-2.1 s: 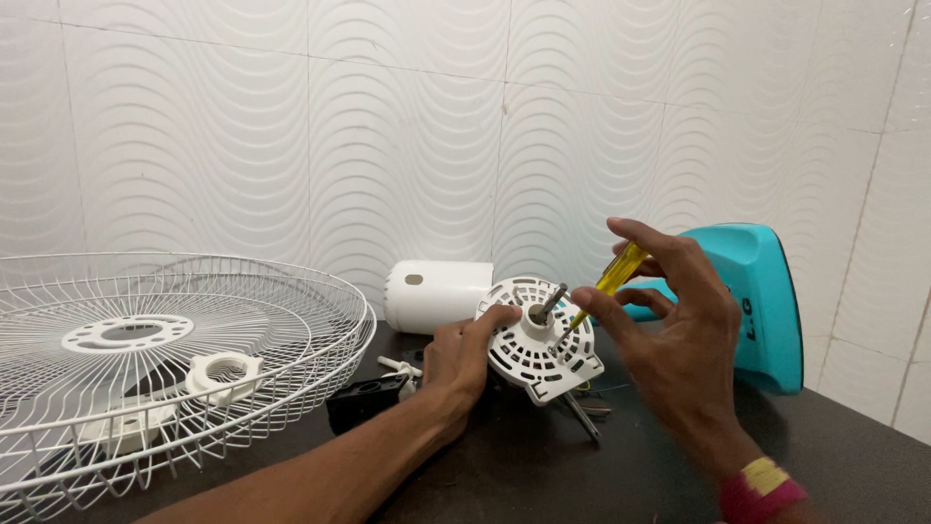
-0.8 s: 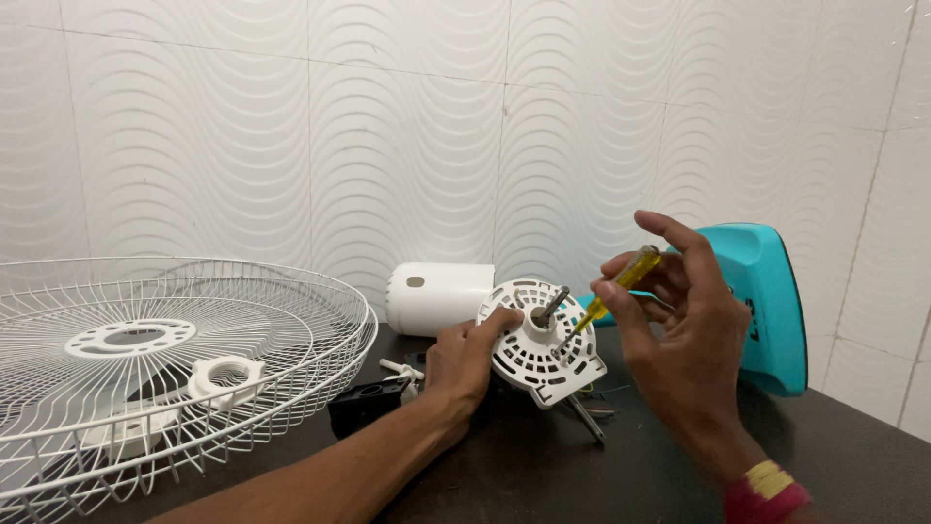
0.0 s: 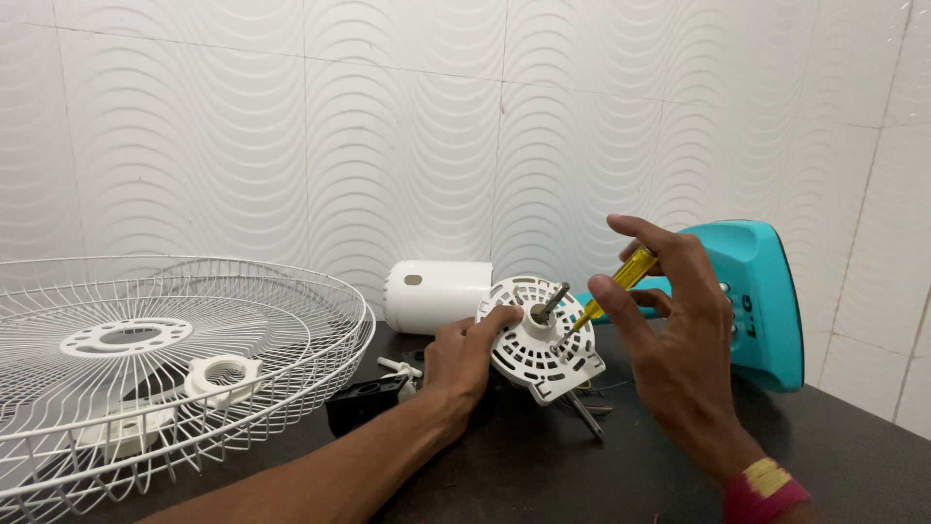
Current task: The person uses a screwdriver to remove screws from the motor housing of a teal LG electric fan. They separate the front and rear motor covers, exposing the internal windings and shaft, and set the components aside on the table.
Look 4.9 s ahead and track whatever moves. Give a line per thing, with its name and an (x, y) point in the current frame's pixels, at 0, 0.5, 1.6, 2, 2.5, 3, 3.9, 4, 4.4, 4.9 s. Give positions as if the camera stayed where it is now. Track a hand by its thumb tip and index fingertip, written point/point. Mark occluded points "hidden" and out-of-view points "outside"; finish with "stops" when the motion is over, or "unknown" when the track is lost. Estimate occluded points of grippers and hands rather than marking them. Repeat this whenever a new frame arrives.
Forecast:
yellow-handled screwdriver: (614, 287) (610, 287) (610, 286) (646, 284) (597, 324) (586, 335) stops
left hand: (511, 315)/(511, 345) (515, 314)/(512, 341) (513, 315)/(509, 345) (511, 313)/(510, 345) (509, 313)/(506, 340) (510, 311)/(507, 345) (532, 345)/(520, 349) stops
right hand: (595, 279)/(618, 222) (595, 287)/(623, 228) (586, 293)/(620, 225) (659, 288)/(682, 207) (551, 341)/(573, 333) (552, 344)/(570, 333) (560, 335)/(589, 336) (557, 332)/(589, 332) (562, 338)/(588, 339) (567, 339)/(593, 344)

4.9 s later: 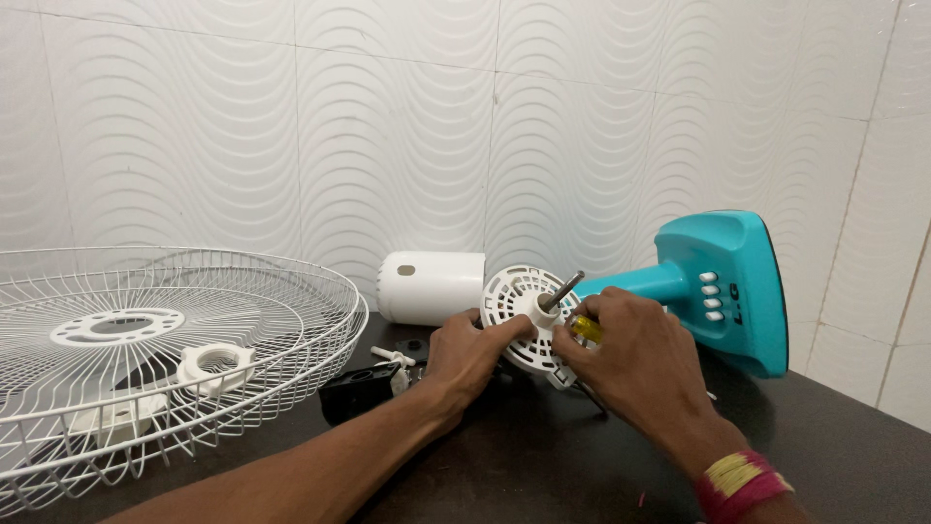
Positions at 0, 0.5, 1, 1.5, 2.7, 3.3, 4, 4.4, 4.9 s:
yellow-handled screwdriver: (585, 327) (575, 336) (583, 335) (584, 335) (633, 309) (622, 319) (635, 305) (634, 309) (650, 306)
round white slotted front motor cover: (532, 320) (530, 322) (533, 322) (535, 321) (543, 323) (543, 324) (541, 320) (551, 328) (560, 308)
left hand: (525, 335)/(512, 337) (525, 334)/(513, 339) (528, 336)/(512, 339) (530, 335)/(514, 338) (534, 341)/(515, 334) (541, 341)/(513, 330) (525, 288)/(521, 309) (534, 307)/(537, 317) (537, 291)/(547, 300)
right hand: (559, 330)/(585, 335) (553, 339)/(571, 327) (557, 328)/(580, 331) (556, 330)/(579, 330) (598, 285)/(600, 277) (585, 288)/(584, 280) (586, 285)/(592, 281) (587, 287)/(591, 280) (604, 277)/(608, 273)

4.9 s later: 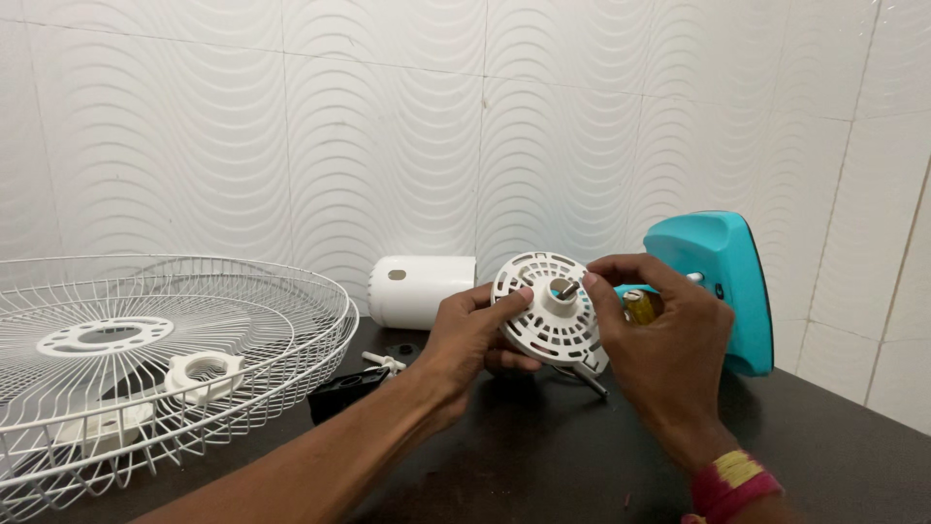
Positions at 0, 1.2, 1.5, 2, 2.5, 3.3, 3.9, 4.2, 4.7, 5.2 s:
yellow-handled screwdriver: (637, 306) (669, 295) (637, 298) (629, 303) (619, 315) (620, 314) (542, 286) (531, 285) (499, 283) (467, 282)
round white slotted front motor cover: (548, 309) (444, 242) (455, 243) (480, 289) (321, 244) (355, 260) (342, 265) (340, 275) (295, 220) (355, 247)
white cylindrical rear motor cover: (420, 291) (420, 291) (420, 291) (420, 291) (420, 291) (420, 291) (420, 291) (416, 296) (401, 279) (388, 287)
left hand: (525, 292)/(536, 301) (433, 264)/(430, 254) (443, 263)/(434, 254) (453, 260)/(461, 254) (294, 239)/(256, 207) (358, 225)/(316, 241) (357, 248)/(328, 238) (346, 244)/(335, 246) (384, 226)/(326, 210) (392, 231)/(336, 218)
right hand: (591, 277)/(595, 273) (640, 255)/(633, 257) (593, 266)/(602, 270) (600, 279)/(581, 277) (594, 292)/(579, 288) (598, 294)/(581, 289) (484, 264)/(489, 273) (486, 271)/(486, 274) (495, 290)/(487, 290) (462, 311)/(453, 304)

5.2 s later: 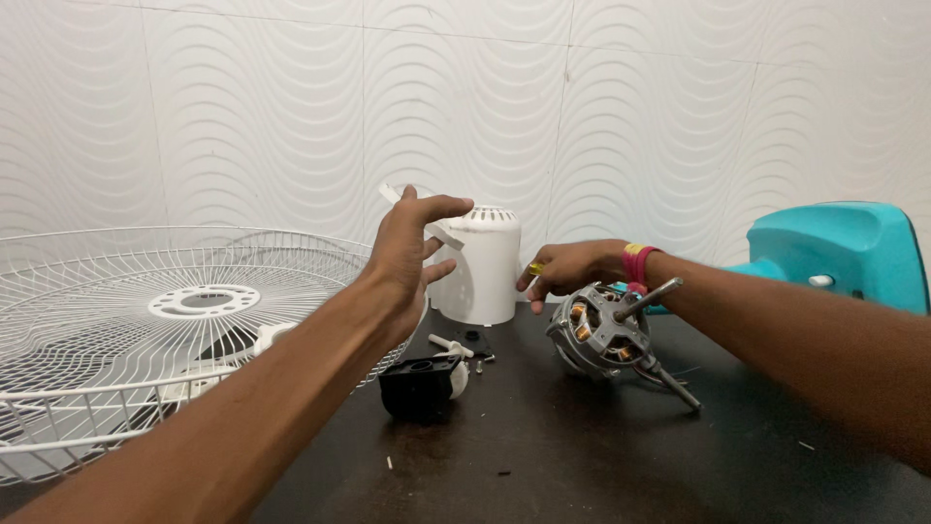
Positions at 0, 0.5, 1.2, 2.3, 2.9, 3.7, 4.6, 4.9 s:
yellow-handled screwdriver: (535, 269) (526, 268) (548, 269) (522, 244) (514, 283) (502, 339) (500, 345) (497, 345)
round white slotted front motor cover: (429, 226) (421, 177) (529, 315) (524, 331) stops
white cylindrical rear motor cover: (479, 266) (447, 261) (446, 238) stops
left hand: (465, 211)/(406, 198) (460, 197)/(423, 186) (516, 252)/(495, 294) (478, 215)/(469, 232) (492, 286)/(490, 281) (480, 289)/(481, 279) stops
right hand: (529, 300)/(520, 292) (519, 295)/(500, 283) (547, 302)/(527, 309) (507, 286)/(510, 286) (472, 319)/(478, 302) (492, 377)/(490, 369) (490, 385)/(495, 368) (487, 379)/(493, 360)

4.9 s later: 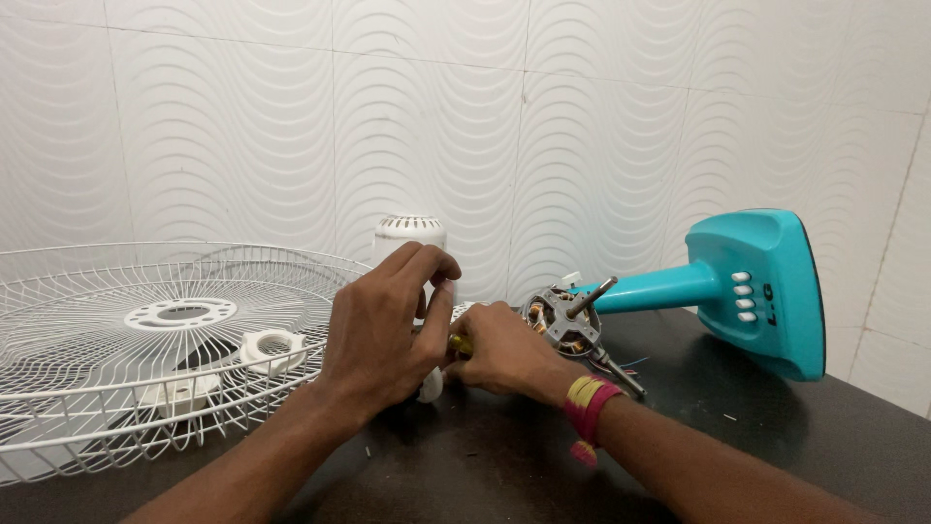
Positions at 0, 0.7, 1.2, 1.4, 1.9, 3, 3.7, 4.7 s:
yellow-handled screwdriver: (460, 344) (465, 343) (651, 296) (647, 298) (590, 351) (640, 308) (672, 333) (560, 336)
metal fan motor with shaft: (563, 322) (563, 322) (548, 328) (551, 330) (534, 335) (529, 347) (529, 347) (486, 337)
left hand: (446, 290)/(447, 285) (449, 298)/(450, 288) (459, 323)/(462, 305) (465, 332)/(468, 310) (487, 367)/(499, 297) (525, 421)/(518, 317) (528, 421)/(526, 327) (495, 396)/(466, 309)
right hand: (451, 375)/(456, 358) (455, 357)/(466, 346) (593, 285)/(621, 297) (590, 280)/(590, 283) (538, 341)/(536, 327) (592, 312)/(596, 303) (637, 344)/(656, 347) (521, 349)/(517, 312)

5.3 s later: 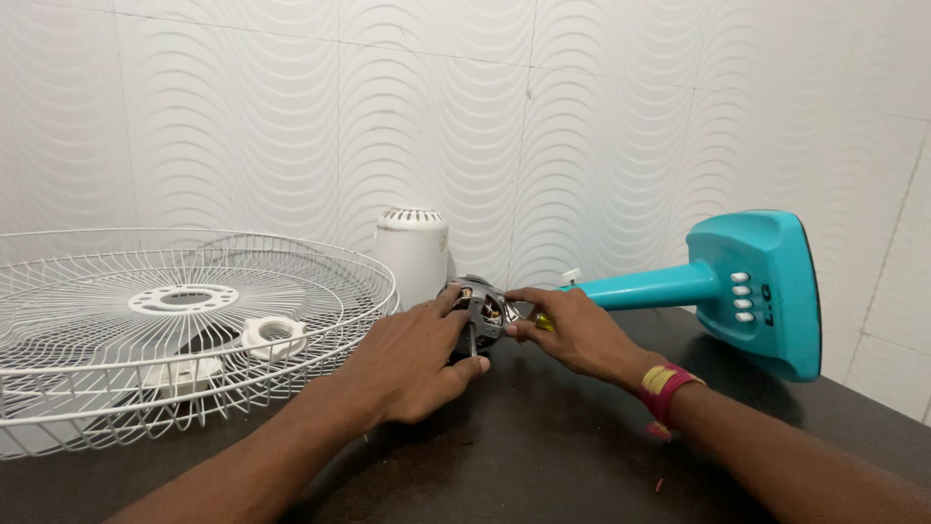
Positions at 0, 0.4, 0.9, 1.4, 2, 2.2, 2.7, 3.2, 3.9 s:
yellow-handled screwdriver: (543, 320) (535, 322) (568, 307) (616, 302) (616, 308) (625, 304) (655, 316) (609, 315) (555, 300)
metal fan motor with shaft: (474, 316) (467, 312) (482, 322) (480, 327) (477, 313) (475, 311) (469, 296) stops
teal fan base with neck: (743, 291) (743, 291) (743, 291) (736, 292) (738, 290) (742, 294) (736, 291) (695, 287) (701, 296)
left hand: (478, 366)/(453, 322) (477, 363)/(446, 347) (496, 344)/(493, 310) (494, 338)/(495, 322) (492, 345)/(493, 333) (489, 343)/(491, 334) (503, 355)/(497, 345) (531, 373)/(492, 332) (542, 384)/(479, 356)
right hand: (510, 331)/(509, 298) (501, 326)/(497, 291) (540, 314)/(543, 292) (599, 320)/(619, 271) (607, 326)/(608, 278) (614, 328)/(613, 287) (627, 355)/(624, 311) (557, 341)/(551, 326) (514, 322)/(503, 295)

